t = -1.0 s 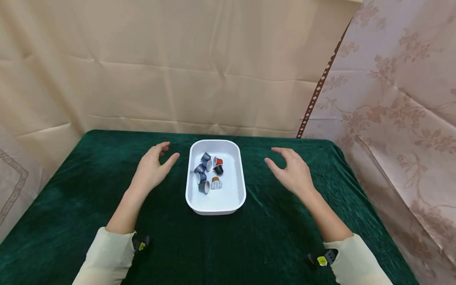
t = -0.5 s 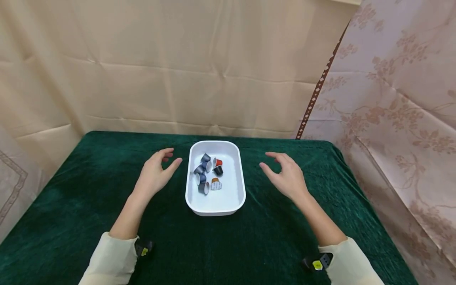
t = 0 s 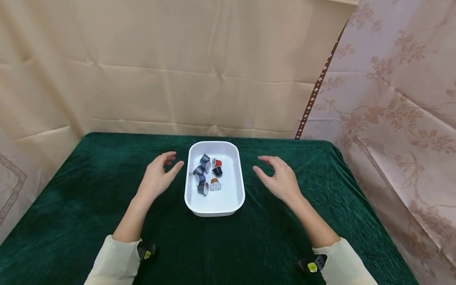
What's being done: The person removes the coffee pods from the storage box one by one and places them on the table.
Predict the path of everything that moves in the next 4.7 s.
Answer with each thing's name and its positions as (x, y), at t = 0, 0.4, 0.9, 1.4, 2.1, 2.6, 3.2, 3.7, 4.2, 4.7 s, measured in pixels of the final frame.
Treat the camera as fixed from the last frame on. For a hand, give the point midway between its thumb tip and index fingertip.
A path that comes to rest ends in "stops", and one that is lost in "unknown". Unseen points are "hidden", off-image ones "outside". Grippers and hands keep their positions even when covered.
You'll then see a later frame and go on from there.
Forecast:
right hand: (257, 163) (253, 166) (245, 170) (238, 173) (229, 178) (223, 181) (218, 183) (215, 184) (213, 184) (210, 183)

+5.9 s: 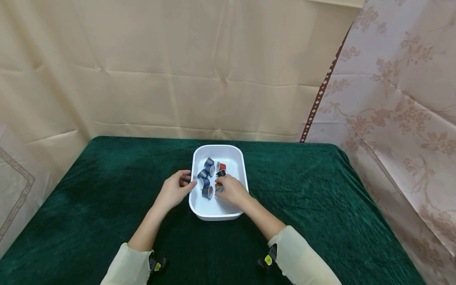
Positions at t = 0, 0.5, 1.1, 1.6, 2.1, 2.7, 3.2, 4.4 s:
orange coffee pod: (219, 188) (219, 187) (219, 187) (220, 185) (221, 184) (224, 182) (227, 181) (233, 179)
right hand: (216, 188) (216, 187) (215, 187) (215, 186) (217, 184) (220, 182) (223, 181) (228, 179)

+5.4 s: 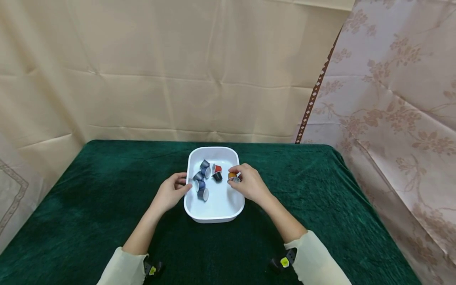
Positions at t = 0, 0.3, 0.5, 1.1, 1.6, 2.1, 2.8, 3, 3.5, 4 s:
orange coffee pod: (234, 177) (235, 176) (236, 176) (239, 175) (243, 174) (247, 174) (250, 175) (251, 176) (253, 177) (254, 178)
right hand: (229, 177) (231, 176) (232, 176) (235, 175) (239, 175) (243, 173) (247, 175) (247, 176) (250, 176) (251, 177)

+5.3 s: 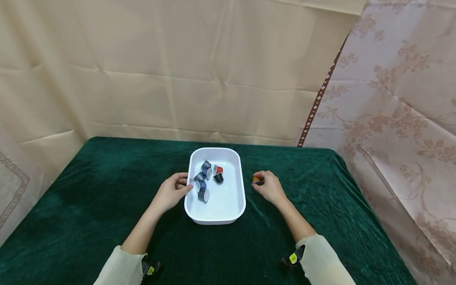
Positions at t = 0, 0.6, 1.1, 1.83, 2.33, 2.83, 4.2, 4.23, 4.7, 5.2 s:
right hand: (254, 180) (254, 180) (255, 180) (255, 176) (253, 172) (249, 172) (234, 175) (234, 175) (228, 177) (222, 179)

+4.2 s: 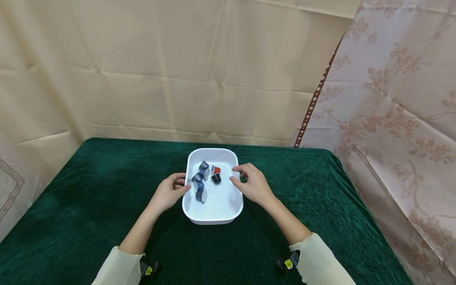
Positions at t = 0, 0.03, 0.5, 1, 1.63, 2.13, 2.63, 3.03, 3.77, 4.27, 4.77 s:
right hand: (232, 175) (231, 175) (226, 177) (220, 179) (211, 184) (206, 186) (201, 189) (200, 191) (198, 193) stops

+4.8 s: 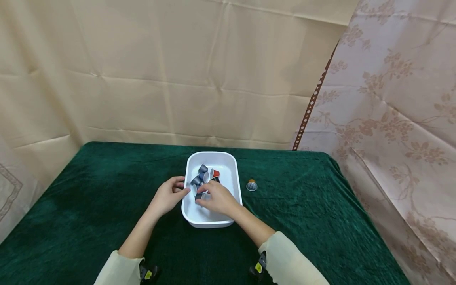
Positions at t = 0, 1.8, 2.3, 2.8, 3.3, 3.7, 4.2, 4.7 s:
dark blue coffee pod: (200, 198) (200, 199) (201, 201) (202, 198) (204, 196) (207, 193) (210, 192) (215, 190)
right hand: (197, 197) (197, 201) (197, 203) (198, 200) (201, 198) (204, 195) (207, 194) (212, 191)

